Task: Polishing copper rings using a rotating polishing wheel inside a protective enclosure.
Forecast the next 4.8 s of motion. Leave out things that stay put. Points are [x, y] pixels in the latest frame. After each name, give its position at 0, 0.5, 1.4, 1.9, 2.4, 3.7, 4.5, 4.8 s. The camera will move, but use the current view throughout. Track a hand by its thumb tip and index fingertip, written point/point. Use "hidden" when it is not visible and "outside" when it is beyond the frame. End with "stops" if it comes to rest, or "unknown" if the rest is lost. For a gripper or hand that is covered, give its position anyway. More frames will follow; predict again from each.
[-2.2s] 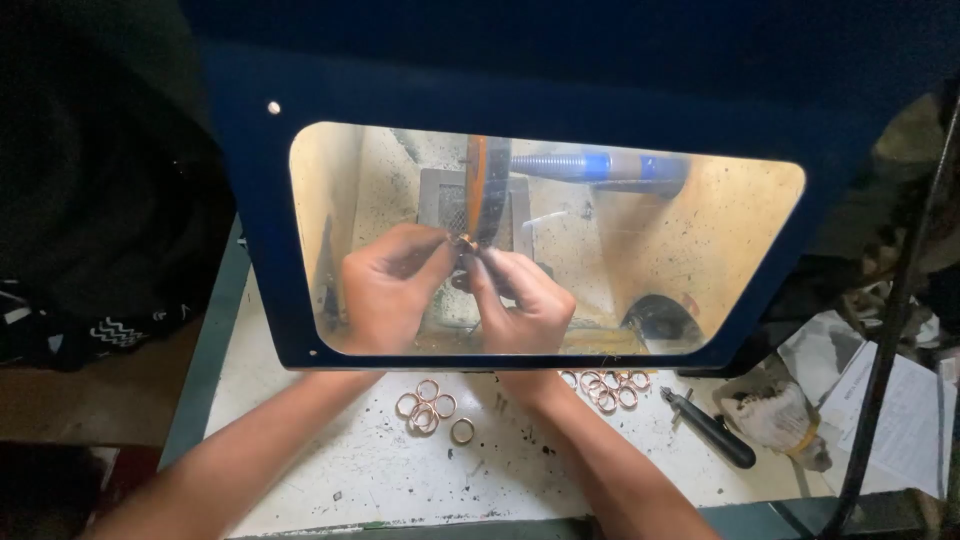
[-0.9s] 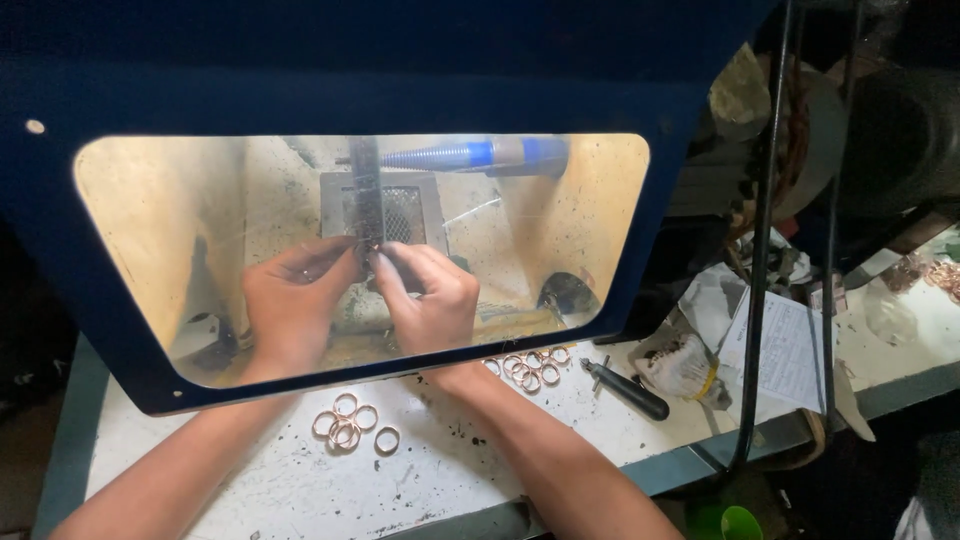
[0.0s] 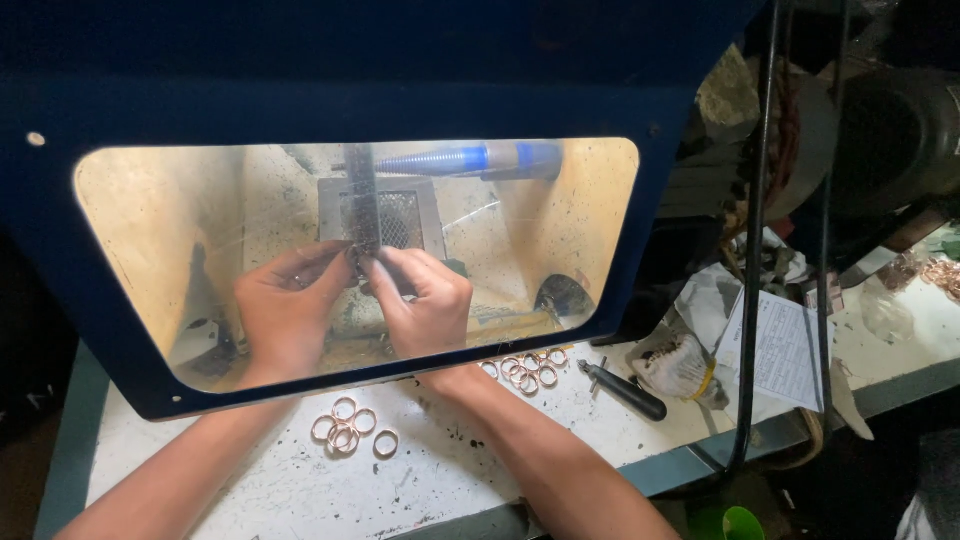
left hand: [359, 254]/[346, 240] [350, 266]/[340, 248] [351, 257]/[322, 246] [362, 271]/[326, 261] [358, 274]/[327, 250] [359, 252]/[340, 236] [369, 254]/[353, 244] [365, 254]/[351, 246]

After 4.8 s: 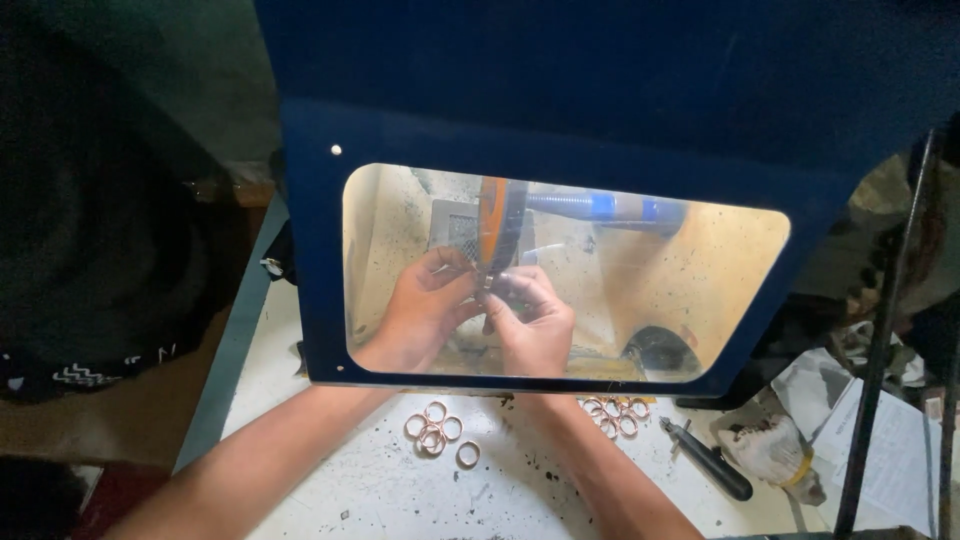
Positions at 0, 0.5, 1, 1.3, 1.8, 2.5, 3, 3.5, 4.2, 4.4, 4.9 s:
copper ring: [487, 280] [488, 279] [487, 280] [489, 280] [488, 279] [488, 279] [486, 281] [497, 298] [487, 277] stops
left hand: [488, 275]/[475, 266] [485, 278]/[474, 268] [486, 276]/[474, 268] [486, 279]/[475, 268] [488, 278]/[478, 270] [491, 278]/[475, 270] [475, 280]/[456, 273] [491, 308]/[474, 296] [484, 286]/[459, 265] [481, 281]/[454, 263] [476, 282]/[452, 268]
right hand: [478, 290]/[483, 278] [485, 283]/[486, 276] [478, 290]/[485, 277] [482, 284]/[484, 280] [484, 285]/[486, 277] [487, 283]/[489, 275] [488, 288]/[486, 283] [503, 292]/[498, 285] [489, 281]/[488, 271] stops

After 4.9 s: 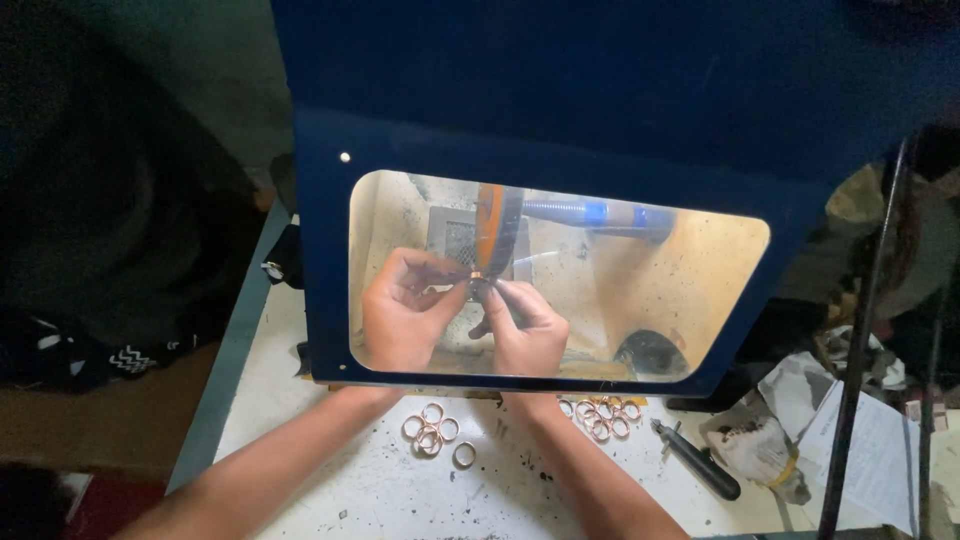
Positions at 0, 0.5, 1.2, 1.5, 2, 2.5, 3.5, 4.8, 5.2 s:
left hand: [472, 285]/[448, 271] [480, 290]/[445, 279] [478, 277]/[456, 267] [479, 277]/[460, 269] [477, 274]/[462, 270] [482, 276]/[469, 273] [480, 276]/[466, 271] stops
right hand: [481, 285]/[478, 271] [483, 298]/[489, 287] [473, 297]/[482, 281] stops

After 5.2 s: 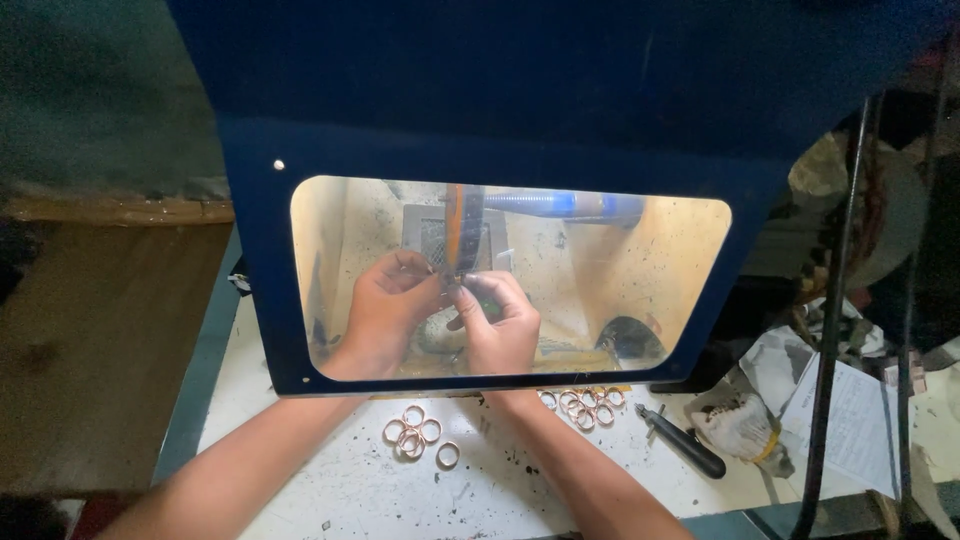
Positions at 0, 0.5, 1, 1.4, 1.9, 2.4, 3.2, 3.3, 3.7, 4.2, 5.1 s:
left hand: [449, 275]/[433, 270] [448, 278]/[435, 267] [452, 278]/[442, 267] [451, 278]/[444, 266] [454, 279]/[443, 267] [445, 282]/[430, 269] [451, 309]/[428, 284] [442, 304]/[423, 277] [467, 275]/[433, 268] [466, 280]/[438, 269] [459, 280]/[438, 272]

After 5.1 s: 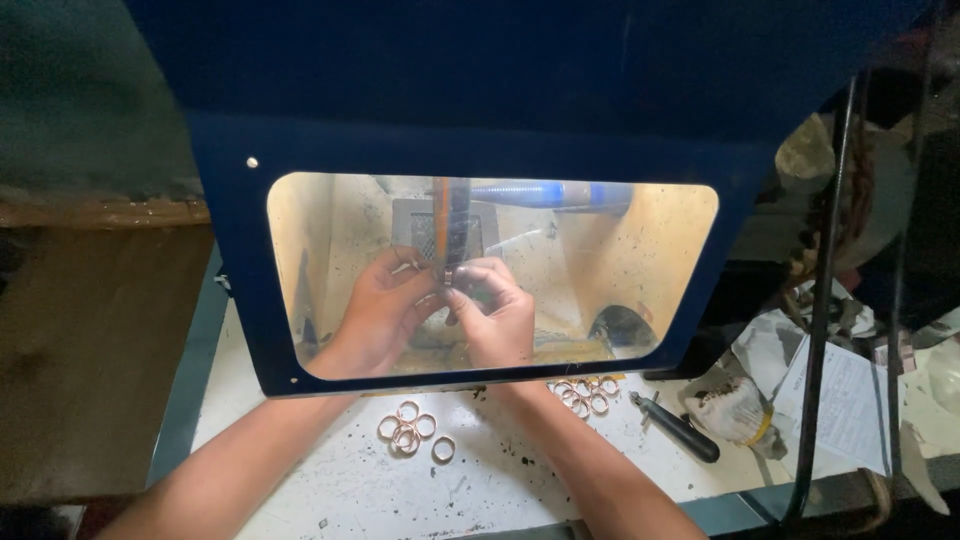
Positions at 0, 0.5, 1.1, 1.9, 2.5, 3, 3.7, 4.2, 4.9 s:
left hand: [446, 272]/[425, 265] [450, 274]/[432, 264] [448, 271]/[432, 264] [440, 306]/[419, 287] [439, 274]/[411, 265] [443, 274]/[419, 267] [447, 274]/[422, 269] [432, 284]/[398, 278] [450, 299]/[420, 291]

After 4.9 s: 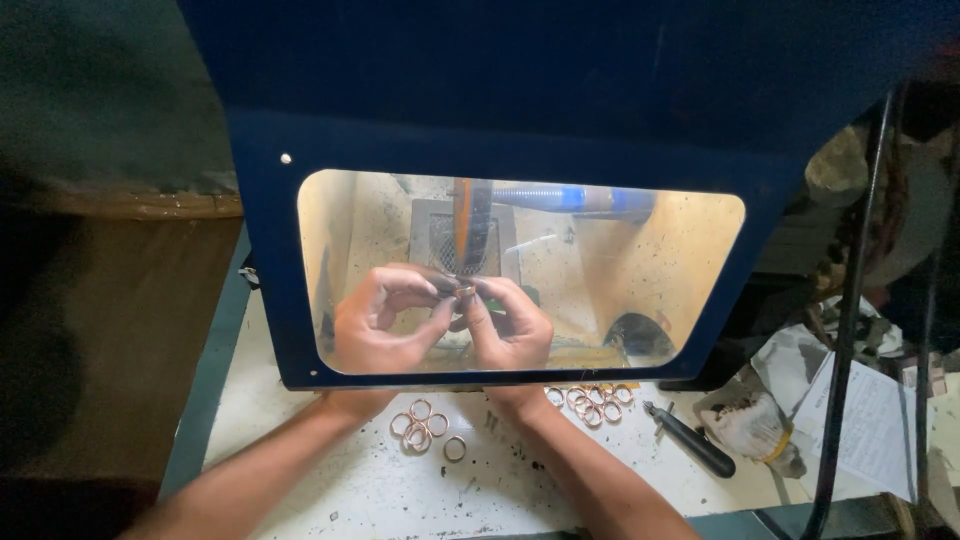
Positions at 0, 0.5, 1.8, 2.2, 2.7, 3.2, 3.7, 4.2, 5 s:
copper ring: [454, 449] [454, 449] [454, 449] [454, 449] [454, 449] [454, 449] [454, 451] [453, 380] [451, 277]
left hand: [468, 299]/[439, 290] [471, 304]/[442, 283] [462, 276]/[444, 258] [467, 276]/[451, 259] [447, 272]/[442, 261] [428, 267]/[422, 269] [431, 272]/[424, 279] [445, 290]/[440, 289] [448, 281]/[445, 261]
right hand: [466, 287]/[459, 279] [472, 293]/[461, 281] [461, 280]/[464, 275] [458, 282]/[464, 271] [470, 280]/[475, 273] [532, 402]/[535, 388] [456, 460]/[479, 454] [451, 437]/[459, 423] [476, 311]/[481, 273]

